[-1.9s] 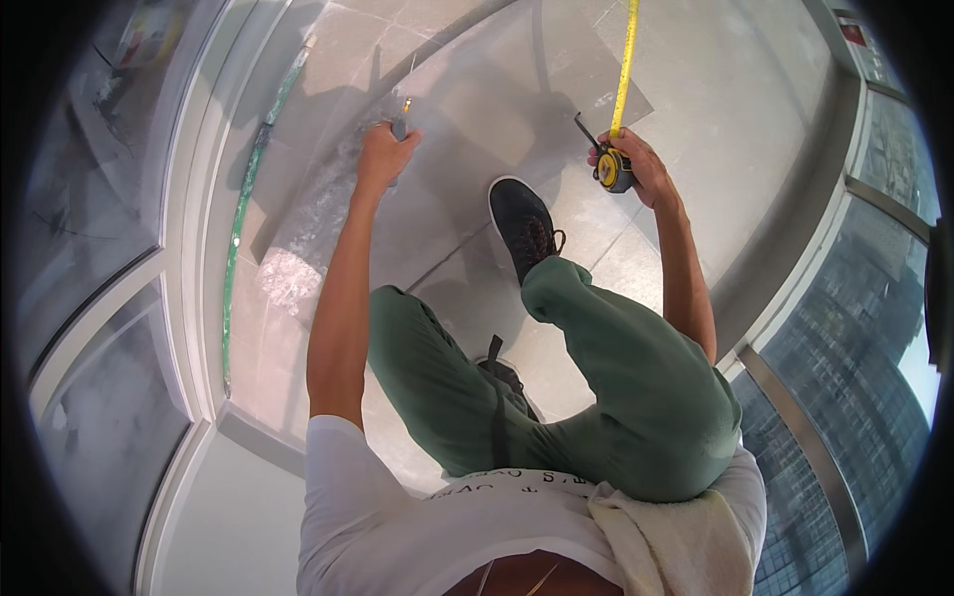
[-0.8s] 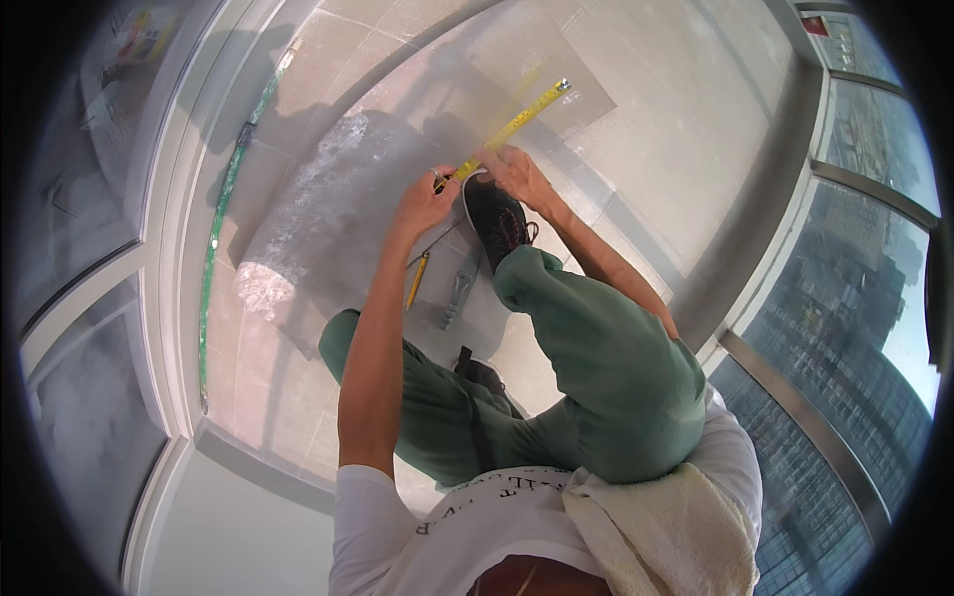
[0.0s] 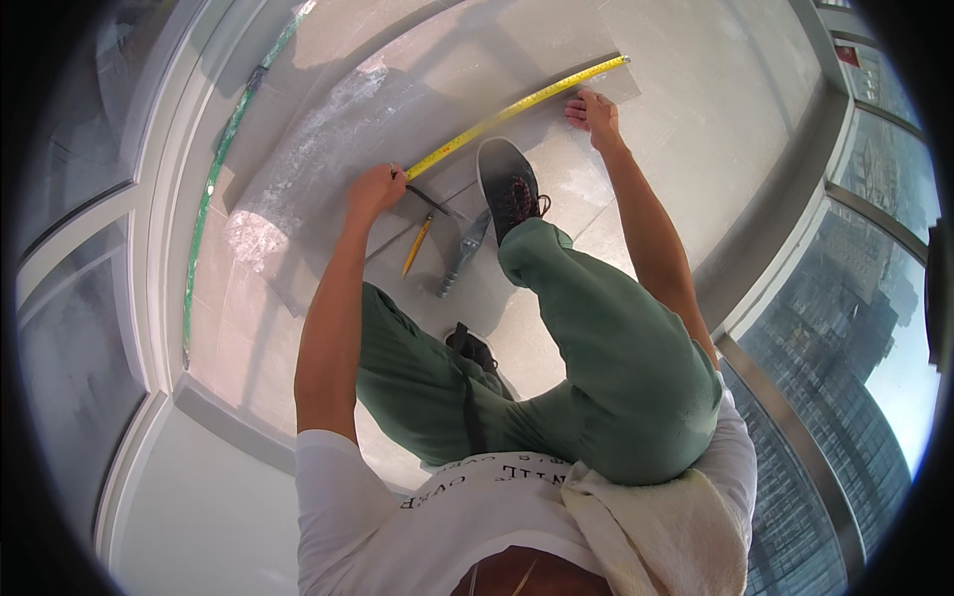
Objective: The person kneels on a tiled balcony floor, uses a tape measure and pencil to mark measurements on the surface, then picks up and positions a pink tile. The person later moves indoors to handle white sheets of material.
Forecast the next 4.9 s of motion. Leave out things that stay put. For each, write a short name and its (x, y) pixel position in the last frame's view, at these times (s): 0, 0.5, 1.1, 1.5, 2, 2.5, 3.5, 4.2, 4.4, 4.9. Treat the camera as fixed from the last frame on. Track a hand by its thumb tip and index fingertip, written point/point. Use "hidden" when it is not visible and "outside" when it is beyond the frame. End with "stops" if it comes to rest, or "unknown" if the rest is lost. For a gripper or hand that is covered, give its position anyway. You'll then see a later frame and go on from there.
yellow and black tape measure: (391, 182) (398, 196) (408, 194) (416, 193) (396, 216) (398, 216) (404, 209) (398, 214) stops
yellow pencil: (417, 244) (417, 244) (417, 244) (417, 244) (417, 244) (417, 244) (448, 185) (465, 150) stops
left hand: (400, 177)/(400, 178) (404, 190)/(401, 191) (412, 188)/(409, 190) (417, 193)/(417, 193) (406, 206)/(395, 214) (412, 207)/(402, 202) (410, 202)/(400, 202) stops
right hand: (583, 90)/(576, 95) (587, 89)/(594, 97) (595, 95)/(603, 101) (594, 94)/(603, 100) (599, 78)/(608, 84) (599, 376)/(626, 346) (458, 187)/(449, 180) (444, 153)/(444, 157) (444, 160)/(447, 156) (442, 163)/(454, 159)

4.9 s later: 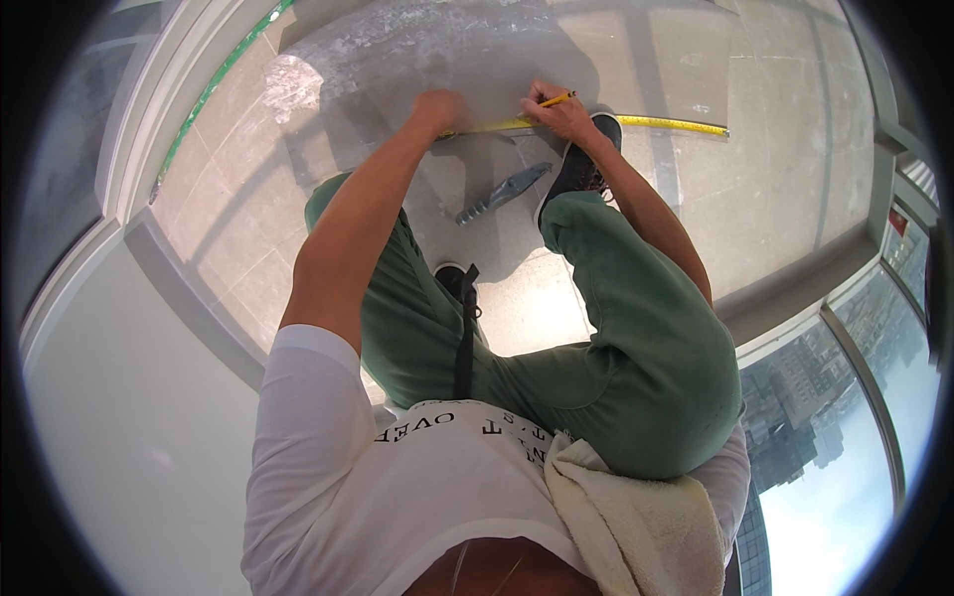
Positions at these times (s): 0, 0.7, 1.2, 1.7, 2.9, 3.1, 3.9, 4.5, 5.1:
yellow and black tape measure: (449, 128) (451, 129) (450, 130) (461, 127) (411, 63) (415, 33) (418, 16) (429, 14) (431, 11)
yellow pencil: (553, 101) (552, 101) (551, 101) (563, 97) (678, 146) (679, 142) (640, 14) outside outside
left hand: (468, 123)/(451, 114) (470, 124)/(454, 115) (468, 126)/(456, 116) (473, 127)/(458, 116) (445, 48)/(426, 58) (442, 27)/(421, 37) (431, 11)/(417, 14) (438, 6)/(417, 9) (433, 4)/(419, 4)
right hand: (525, 102)/(537, 105) (524, 103)/(537, 106) (526, 102)/(537, 105) (540, 89)/(544, 99) (658, 130)/(656, 144) (658, 131)/(653, 146) outside/(606, 15) outside outside

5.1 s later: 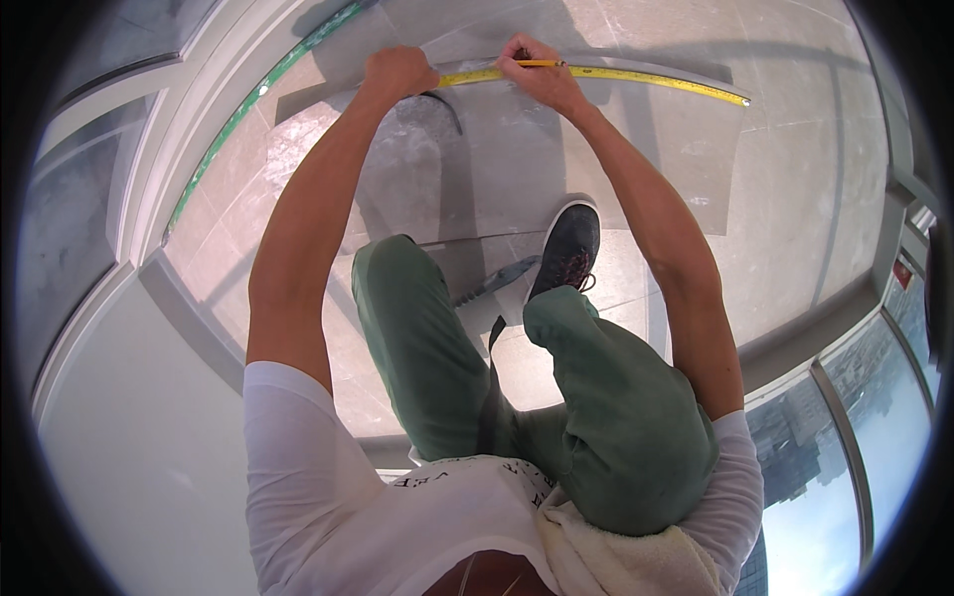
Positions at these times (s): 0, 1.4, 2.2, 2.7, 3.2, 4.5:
yellow and black tape measure: (425, 83) (427, 87) (407, 88) (443, 194) (596, 201) (635, 256)
yellow pencil: (535, 63) (530, 63) (723, 230) outside hidden hidden
left hand: (425, 77)/(412, 74) (430, 81)/(416, 76) (430, 86)/(414, 81) (479, 170)/(470, 178) (618, 166)/(622, 173) (438, 214)/(443, 207)
right hand: (501, 62)/(511, 63) (502, 66)/(509, 65) (696, 222)/(695, 208) outside unknown

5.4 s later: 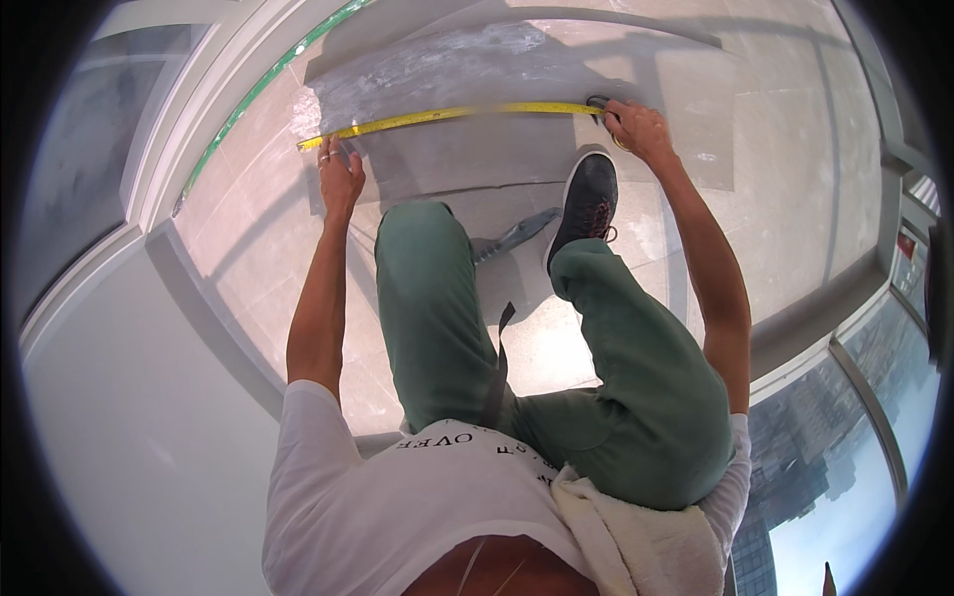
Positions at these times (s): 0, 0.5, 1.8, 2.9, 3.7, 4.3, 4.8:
yellow and black tape measure: (614, 121) (614, 93) (615, 74) (631, 145) (643, 284) (616, 320) (614, 320)
left hand: (353, 153)/(335, 136) (363, 129)/(339, 116) (362, 103)/(336, 92) (367, 171)/(346, 160) (473, 87)/(484, 55) (487, 66)/(490, 36) (484, 67)/(489, 36)
right hand: (611, 116)/(613, 113) (609, 84)/(613, 84) (609, 64)/(612, 63) (615, 132)/(618, 132) (652, 264)/(639, 267) (613, 315)/(614, 311) (622, 312)/(622, 312)

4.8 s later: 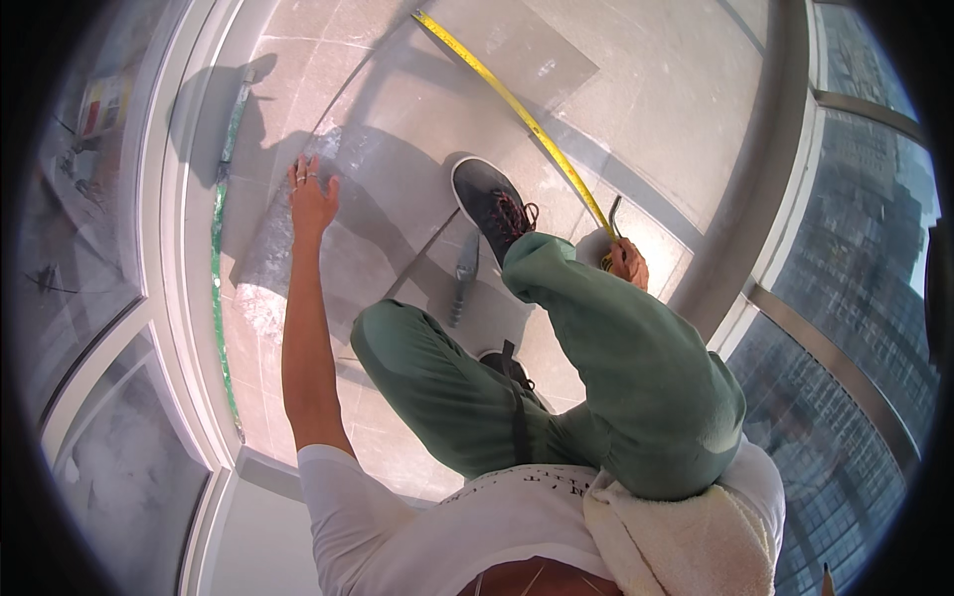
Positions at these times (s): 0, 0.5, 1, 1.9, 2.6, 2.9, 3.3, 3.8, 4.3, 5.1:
yellow and black tape measure: (614, 261) (619, 255) (590, 214) (623, 272) hidden hidden hidden hidden hidden hidden
left hand: (333, 179)/(314, 155) (335, 179)/(317, 156) (336, 201)/(320, 177) (524, 190)/(641, 168) unknown
right hand: (614, 249)/(616, 248) (613, 241)/(610, 245) (586, 178)/(574, 164) (749, 156)/(636, 9) unknown

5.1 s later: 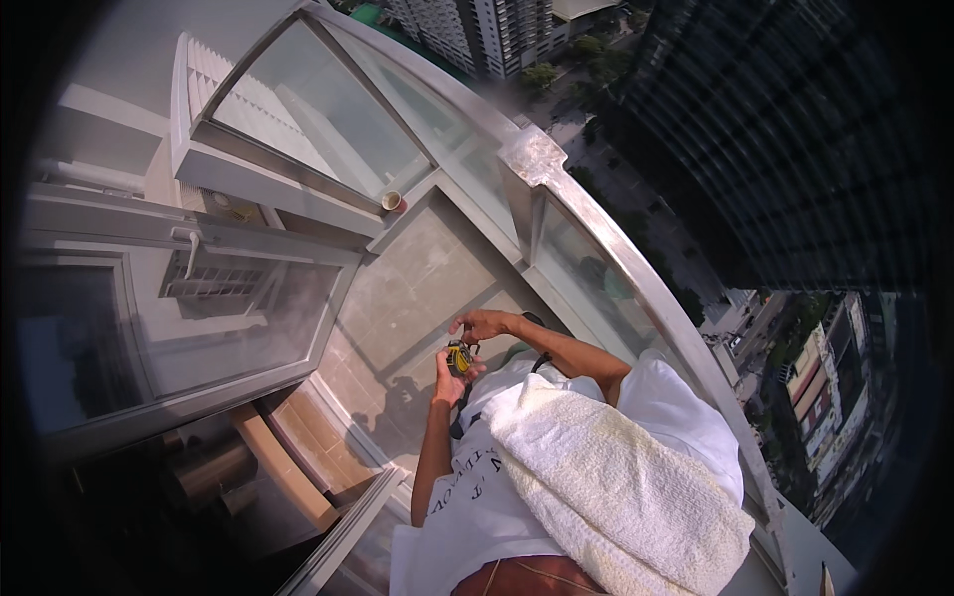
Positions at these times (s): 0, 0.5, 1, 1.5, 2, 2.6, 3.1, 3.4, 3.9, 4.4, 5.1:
yellow and black tape measure: (459, 358) (458, 365) (427, 374) (327, 445) (288, 458) (262, 490) (263, 493) (257, 496) (253, 495) (257, 494) (299, 491)
small pinkish rectangular board: hidden hidden hidden hidden (143, 361) (143, 361) (143, 361) (146, 367) (116, 368) (110, 383) (176, 433)
left hand: (443, 348)/(467, 349) (441, 354)/(466, 352) (408, 373)/(432, 365) (316, 449)/(325, 435) (288, 468)/(288, 454) (257, 494)/(261, 483) (255, 493)/(264, 486) (250, 496)/(260, 490) (244, 495)/(258, 489) (246, 493)/(261, 484) (293, 485)/(301, 492)
right hand: (465, 342)/(452, 333) (462, 345)/(449, 337) (426, 361)/(426, 355) (382, 359)/(387, 354) (311, 391)/(317, 390) (237, 436)/(238, 434) (180, 405)/(183, 399) (141, 356)/(150, 351) (104, 360)/(109, 353) (91, 378)/(92, 369) (142, 437)/(138, 422)

